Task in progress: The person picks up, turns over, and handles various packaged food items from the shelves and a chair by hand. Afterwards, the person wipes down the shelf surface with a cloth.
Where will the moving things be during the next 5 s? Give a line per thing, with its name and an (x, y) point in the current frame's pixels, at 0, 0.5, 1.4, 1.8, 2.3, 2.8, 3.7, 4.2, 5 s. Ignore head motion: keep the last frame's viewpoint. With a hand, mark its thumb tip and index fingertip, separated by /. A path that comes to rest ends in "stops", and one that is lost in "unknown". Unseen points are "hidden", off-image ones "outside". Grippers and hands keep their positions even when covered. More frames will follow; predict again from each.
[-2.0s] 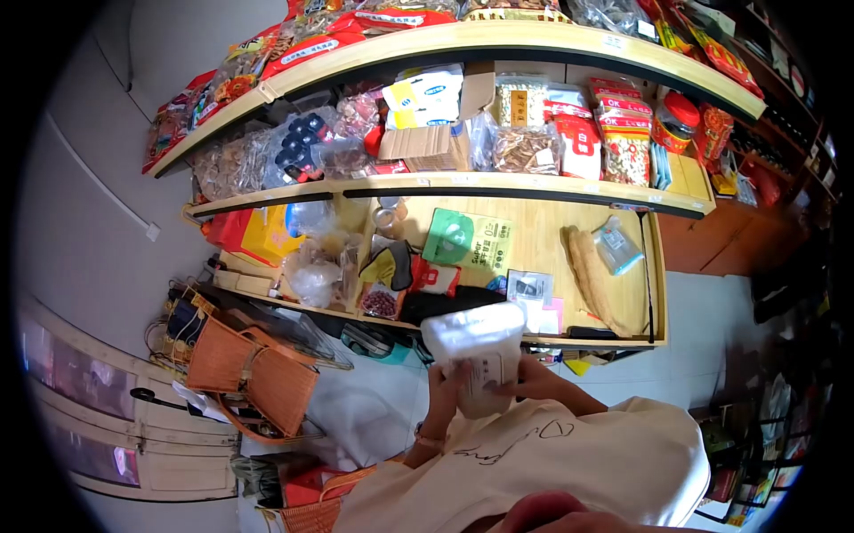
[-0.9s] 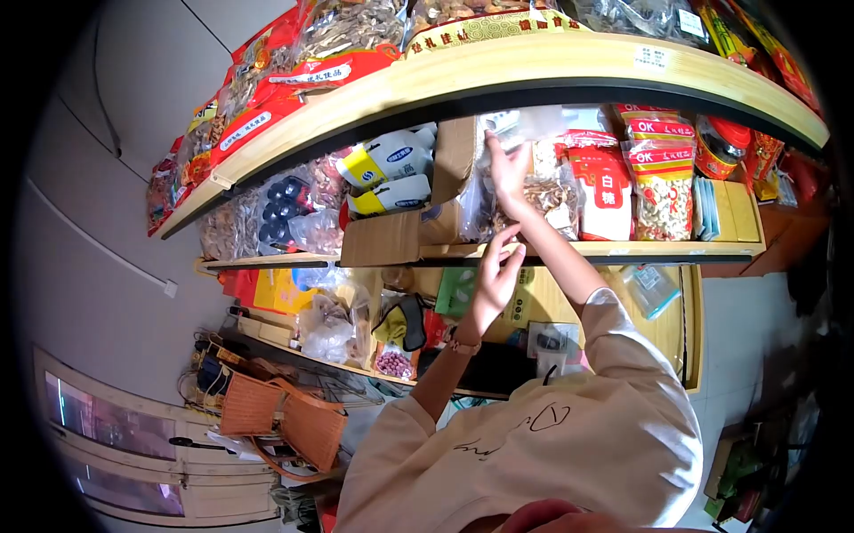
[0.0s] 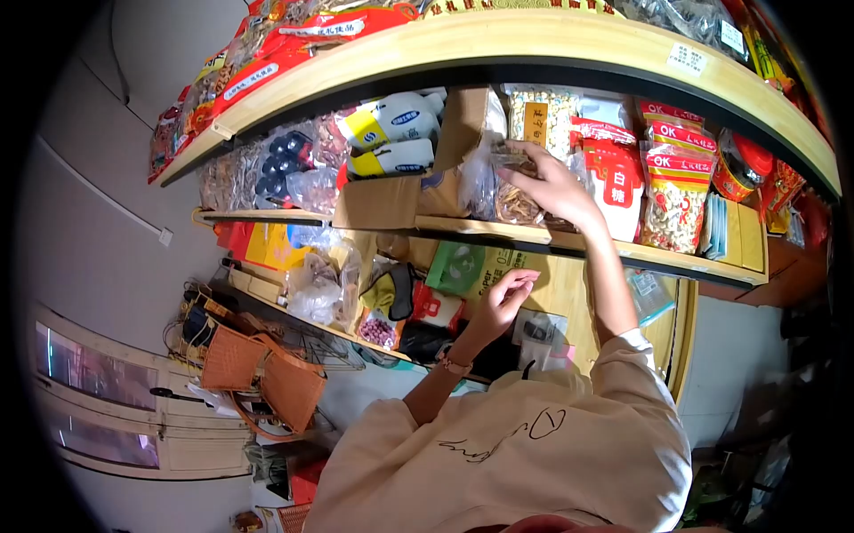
left hand: (528, 287)/(536, 277) (515, 334)/(515, 328) (442, 392)/(441, 389) (440, 397)/(439, 394) (439, 402)/(438, 400) (410, 408)/(409, 407) (455, 494)/(462, 493) (531, 495)/(530, 494) (591, 529)/(590, 525)
right hand: (509, 174)/(517, 147) (746, 471)/(748, 436) outside unknown

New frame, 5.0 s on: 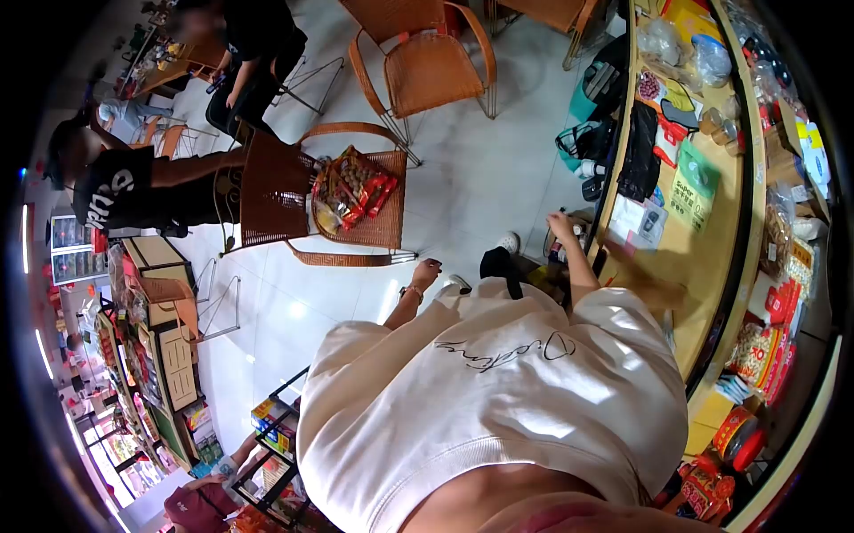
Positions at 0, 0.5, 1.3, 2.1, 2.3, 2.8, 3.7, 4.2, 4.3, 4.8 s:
clear zip bag of yellow grain: (327, 217) (327, 217) (327, 217) (327, 217) (327, 217) (327, 217) (309, 216) (311, 183) (312, 175) (368, 138)
left hand: (438, 265)/(439, 265) (425, 304)/(427, 305) (418, 319)/(418, 318) (406, 258)/(409, 259) (407, 249)/(411, 249) (369, 233)/(373, 235) (302, 220)/(306, 215) (291, 183)/(300, 187) (293, 169)/(299, 177) (324, 120)/(328, 137)
right hand: (548, 216)/(548, 217) (543, 295)/(547, 296) (525, 304)/(528, 306) (474, 196)/(478, 199) (456, 183)/(460, 185) (395, 197)/(401, 197) (353, 202)/(356, 203) (313, 183)/(311, 158) (314, 176)/(312, 154) (368, 147)/(370, 114)

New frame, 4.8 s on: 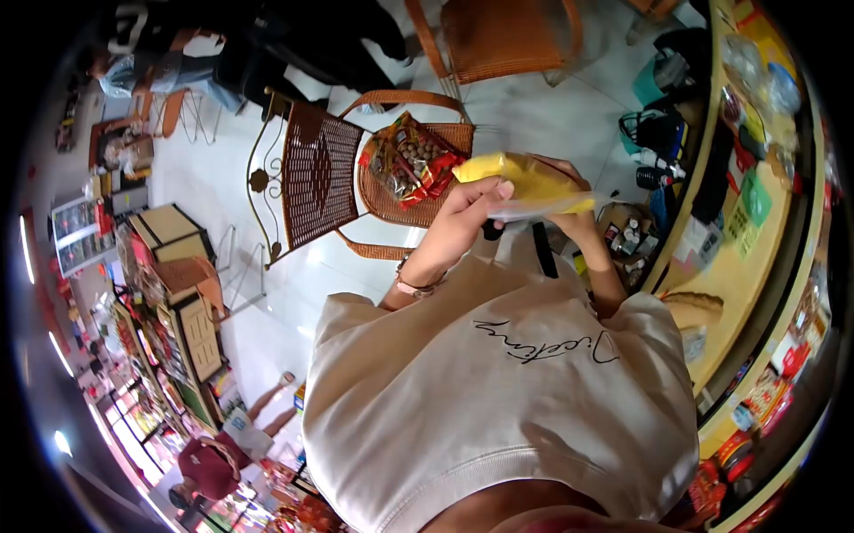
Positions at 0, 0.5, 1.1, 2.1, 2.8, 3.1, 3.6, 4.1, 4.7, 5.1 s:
clear zip bag of yellow grain: (526, 185) (670, 296) (674, 352) (701, 250) (739, 159) (768, 149) (777, 126) (784, 117) (795, 144) (807, 141)
left hand: (506, 186)/(509, 211) (648, 355)/(669, 290) (670, 385)/(678, 361) (708, 261)/(709, 234) (754, 136)/(754, 130) (782, 129)/(780, 126) (790, 109)/(786, 108) (800, 106)/(797, 108) (811, 135)/(812, 143) unknown
right hand: (530, 203)/(538, 157) (690, 312)/(693, 281) (693, 380)/(701, 352) (732, 261)/(731, 243) (762, 160)/(761, 156) (790, 153)/(788, 152) (801, 134)/(799, 134) (807, 130)/(804, 132) (815, 162)/(815, 166) unknown

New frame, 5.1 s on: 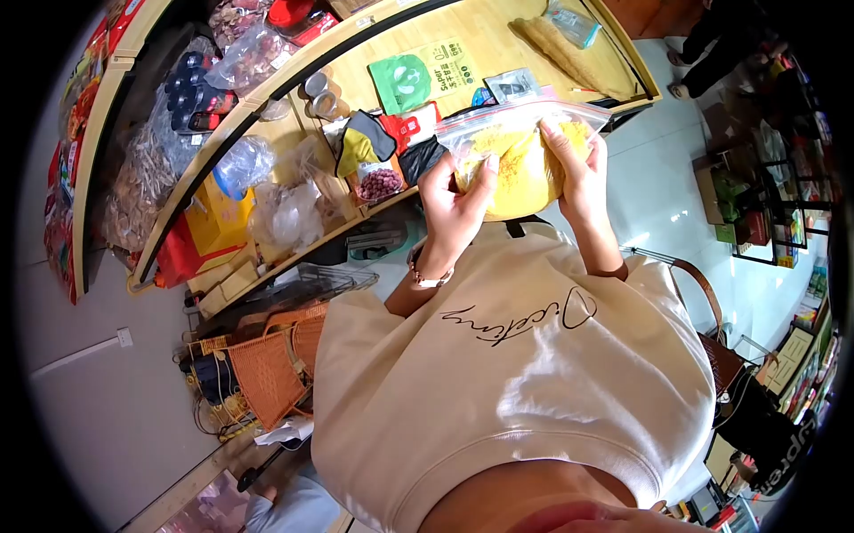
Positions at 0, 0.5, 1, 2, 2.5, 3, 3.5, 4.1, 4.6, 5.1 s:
clear zip bag of yellow grain: (519, 163) (540, 162) (648, 146) (719, 121) (681, 41) (629, 4) outside outside outside outside
left hand: (492, 161)/(489, 146) (521, 164)/(516, 146) (650, 140)/(644, 129) (731, 110)/(727, 102) (682, 26)/(678, 23) outside outside outside outside (628, 21)/(624, 25)
right hand: (548, 125)/(538, 115) (574, 125)/(563, 115) (691, 123)/(679, 112) (743, 105)/(735, 101) (700, 22)/(692, 21) outside outside outside outside outside

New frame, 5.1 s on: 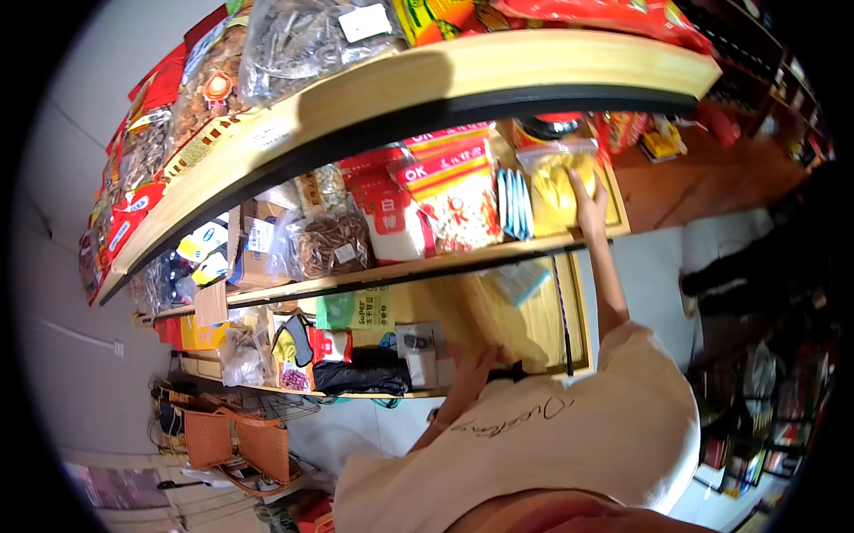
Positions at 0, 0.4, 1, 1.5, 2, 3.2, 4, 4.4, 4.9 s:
left hand: (492, 352)/(497, 347) (507, 379)/(512, 379) outside unknown
right hand: (574, 173)/(575, 167) (593, 198)/(603, 193) outside outside outside (399, 464)/(402, 455) outside outside outside

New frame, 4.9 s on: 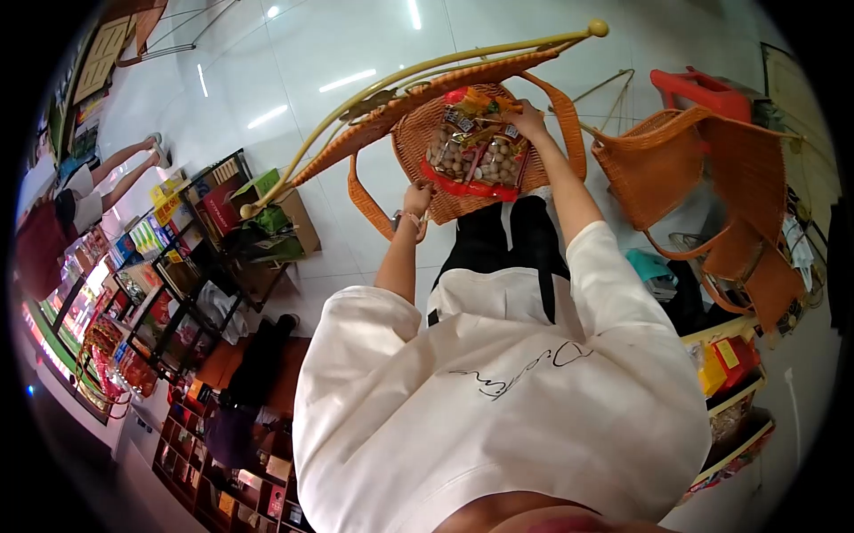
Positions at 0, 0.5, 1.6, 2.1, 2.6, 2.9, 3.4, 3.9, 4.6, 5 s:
red and yellow bag of dried longans: (454, 144) (449, 154) (572, 262) (567, 379) (578, 405) (562, 448) (556, 473) (537, 487) (539, 462) (562, 443)
left hand: (430, 183)/(431, 184) (452, 192)/(431, 164) (647, 309)/(639, 323) (591, 426)/(584, 428) (581, 443)/(577, 437) (548, 511)/(566, 509) (540, 526)/(548, 524) outside (538, 529)/(550, 528) (557, 521)/(566, 519)
right hand: (501, 111)/(516, 104) (454, 169)/(456, 166) (596, 447)/(604, 443) (580, 465)/(585, 464) (550, 499)/(563, 490) (543, 492)/(548, 489) (528, 514)/(525, 516) (516, 529)/(514, 526) (523, 528)/(523, 521) (544, 513)/(546, 513)

